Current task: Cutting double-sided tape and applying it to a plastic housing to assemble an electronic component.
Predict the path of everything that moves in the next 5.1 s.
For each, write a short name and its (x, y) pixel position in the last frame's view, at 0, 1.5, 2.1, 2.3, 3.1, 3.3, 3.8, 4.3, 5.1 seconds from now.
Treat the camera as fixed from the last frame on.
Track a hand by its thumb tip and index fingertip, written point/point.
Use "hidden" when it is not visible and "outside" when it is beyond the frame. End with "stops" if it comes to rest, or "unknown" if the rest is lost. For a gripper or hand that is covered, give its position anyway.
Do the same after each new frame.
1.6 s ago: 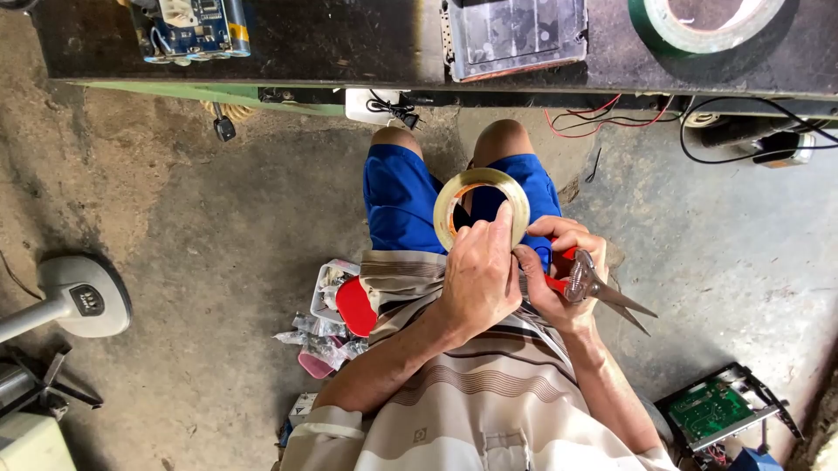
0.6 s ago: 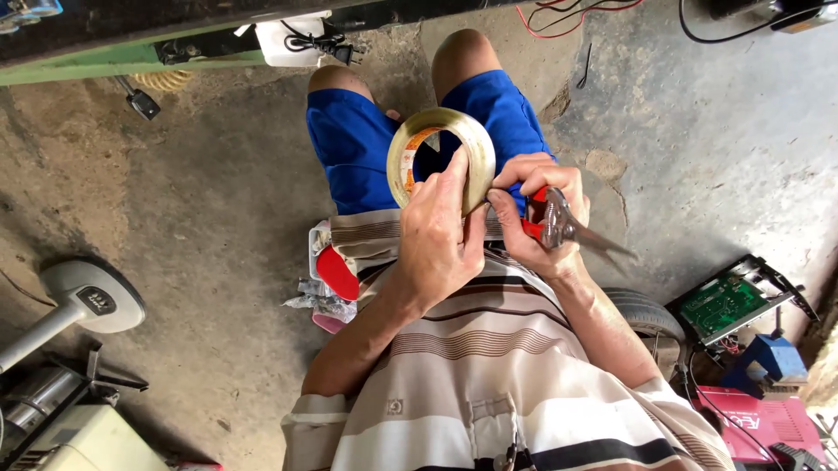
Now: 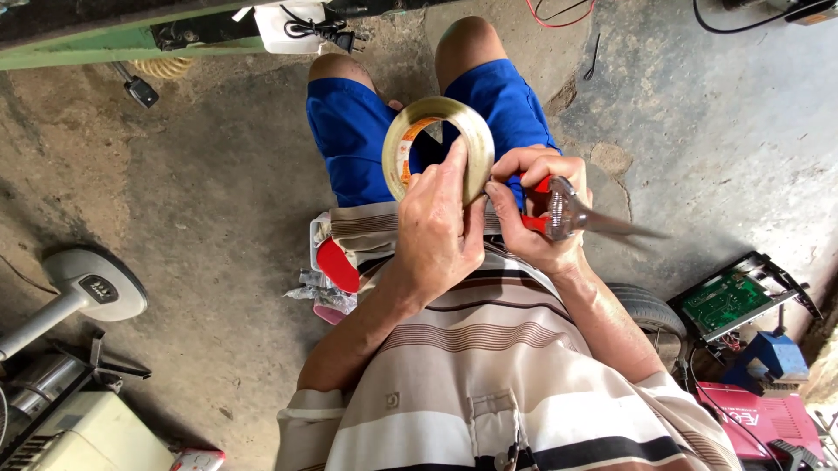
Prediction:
cream filament tape roll: (437, 152) (466, 192) (444, 200) (447, 202) (441, 207) (446, 207) (451, 206) stops
red-handled snips: (566, 212) (528, 187) (485, 176) (490, 163) (537, 192) (527, 190) (515, 194) stops
left hand: (476, 197)/(463, 137) (481, 211)/(476, 183) (448, 204)/(449, 201) (445, 198)/(442, 197) (447, 189)/(439, 193) (448, 188)/(444, 193) (449, 181)/(445, 188) (451, 180)/(447, 187) (450, 168)/(449, 175)
right hand: (483, 179)/(524, 185) (494, 200)/(500, 192) (448, 228)/(464, 176) (451, 225)/(464, 175) (562, 216)/(537, 160) (552, 212)/(525, 160) (544, 213)/(513, 162) (540, 208)/(512, 177) (546, 201)/(523, 184)

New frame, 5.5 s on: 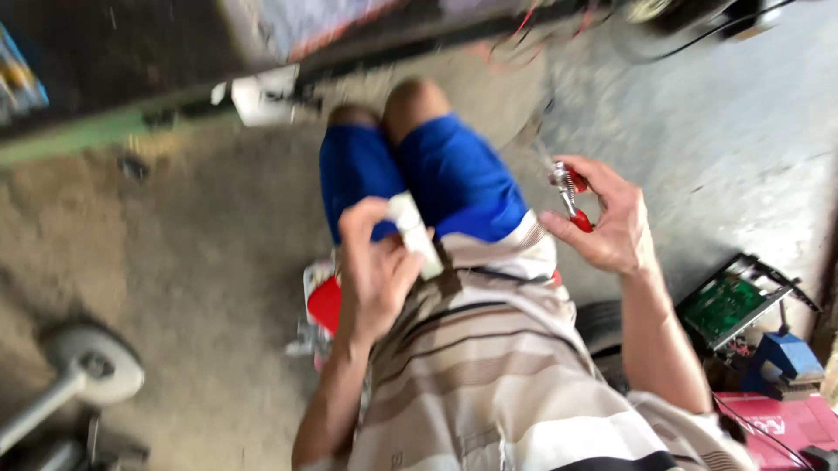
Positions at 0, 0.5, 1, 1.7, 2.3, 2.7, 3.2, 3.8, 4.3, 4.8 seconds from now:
cream filament tape roll: (414, 235) (395, 221) (434, 233) (433, 203) (581, 132) outside outside stops
red-handled snips: (564, 183) outside (594, 82) hidden hidden hidden hidden hidden hidden hidden
black plastic housing shell: (308, 24) (308, 24) (308, 24) (308, 24) (308, 24) (308, 24) (308, 24) outside outside outside
small striped piece of tape: (400, 222) (368, 233) (413, 228) (371, 154) (392, 121) (374, 120) (402, 93) outside outside outside
left hand: (421, 253)/(385, 209) (417, 284)/(374, 242) (446, 287)/(414, 237) (448, 242)/(371, 162) (495, 245)/(377, 144) (394, 240)/(353, 123) (390, 218)/(392, 111) (337, 70)/outside (361, 66)/outside outside
right hand: (539, 224)/(556, 163) outside (587, 65)/(582, 83) outside (596, 229)/(622, 226) outside (413, 90)/outside outside outside outside

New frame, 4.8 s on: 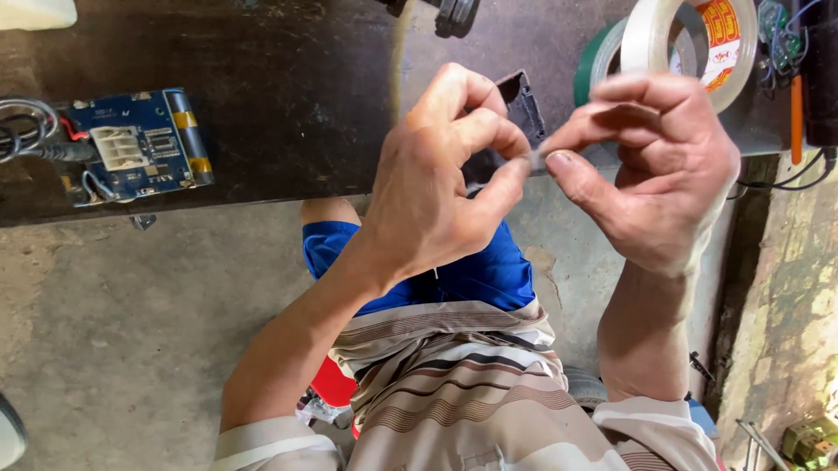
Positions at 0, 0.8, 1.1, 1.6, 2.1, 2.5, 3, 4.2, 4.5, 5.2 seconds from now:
black plastic housing shell: (513, 115) (513, 115) (513, 115) (513, 115) (491, 133) (517, 101) (570, 74) (530, 98) (516, 97) (505, 94)
small striped piece of tape: (537, 160) (551, 139) (567, 185) (577, 178) (608, 136) (558, 143) (539, 146) (524, 127) (553, 137) (576, 214)
left hand: (523, 158)/(517, 163) (507, 173)/(530, 147) (524, 221)/(553, 189) (537, 231)/(568, 182) (485, 185)/(454, 80) (492, 93)/(564, 86) (592, 85)/(646, 71) (485, 129)/(503, 88) (484, 116)/(485, 90) (581, 241)/(568, 202)
right hand: (540, 150)/(596, 88) (597, 167)/(639, 153) (591, 201)/(637, 156) (604, 190)/(672, 164) (635, 106)/(706, 64) (589, 124)/(638, 90) (556, 149)/(605, 122) (552, 132)/(598, 139) (590, 148)/(639, 138) (572, 252)/(615, 224)

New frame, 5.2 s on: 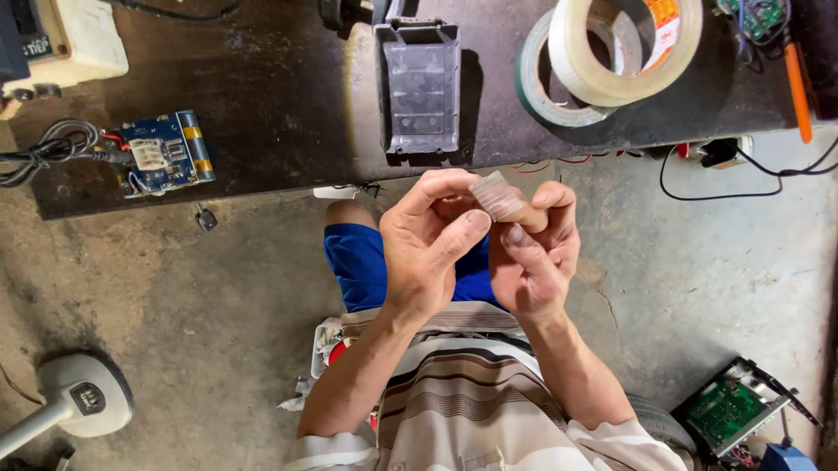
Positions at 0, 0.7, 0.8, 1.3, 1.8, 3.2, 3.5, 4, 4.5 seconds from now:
small striped piece of tape: (495, 195) (503, 264) (513, 271) (535, 268) (507, 275) (509, 274) (509, 284) stops
left hand: (488, 217)/(478, 182) (500, 267)/(491, 266) (510, 273)/(504, 275) (525, 270)/(524, 273) (500, 277)/(495, 282) (503, 282)/(503, 275) (502, 292)/(502, 286) stops
right hand: (503, 233)/(543, 205) outside (801, 169)/(805, 168) (624, 122)/(658, 93) (648, 126)/(667, 109) (526, 324)/(513, 304) stops

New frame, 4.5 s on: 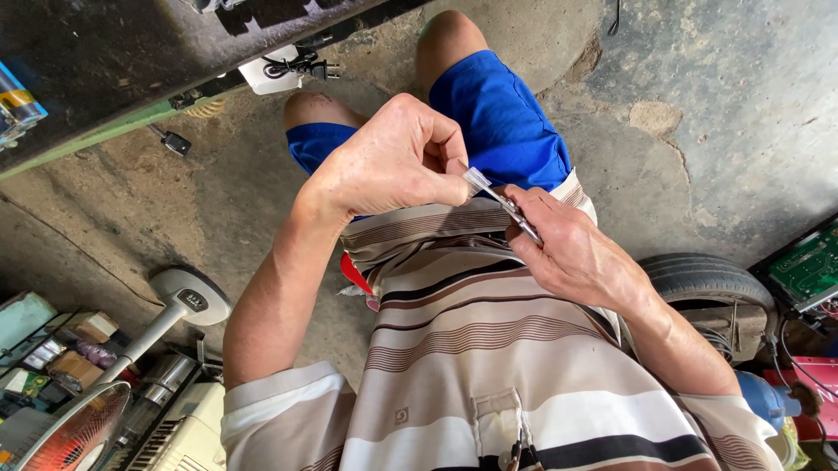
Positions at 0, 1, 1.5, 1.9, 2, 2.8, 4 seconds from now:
red-handled snips: (513, 211) (515, 212) (538, 200) (542, 206) (538, 211) (559, 191) (535, 183)
small striped piece of tape: (475, 179) (484, 182) (501, 180) (495, 178) (499, 178) (538, 168) (529, 147)
left hand: (465, 192)/(466, 187) (477, 195)/(476, 189) (495, 191)/(498, 180) (495, 194)/(503, 169) (490, 197)/(513, 113) (536, 170)/(531, 178) (522, 155)/(528, 156)
right hand: (515, 227)/(496, 191) (521, 237)/(505, 206) (530, 210)/(541, 151) (536, 215)/(552, 155) (528, 220)/(548, 159) (548, 194)/(591, 130) (525, 202)/(541, 143)

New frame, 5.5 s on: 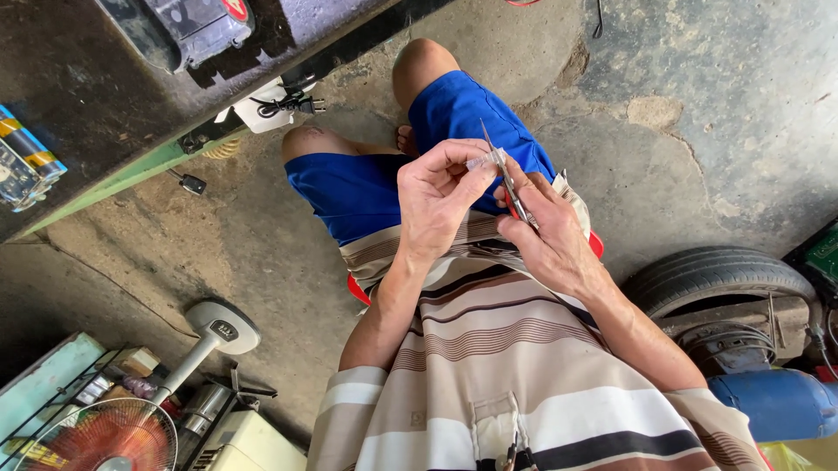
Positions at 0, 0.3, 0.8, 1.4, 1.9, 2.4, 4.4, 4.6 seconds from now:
red-handled snips: (511, 190) (510, 190) (512, 188) (511, 191) (517, 190) (515, 188) hidden outside
small striped piece of tape: (482, 162) (482, 164) (478, 148) (481, 162) (488, 165) (489, 166) (329, 113) (300, 110)
left hand: (498, 166)/(495, 162) (496, 170)/(493, 169) (481, 153)/(485, 151) (490, 164)/(490, 166) (502, 169)/(500, 171) (504, 170)/(502, 170) (362, 207)/(337, 102) (343, 213)/(310, 97)
right hand: (503, 218)/(493, 171) (503, 218)/(498, 164) (507, 221)/(508, 155) (507, 225)/(502, 161) stops

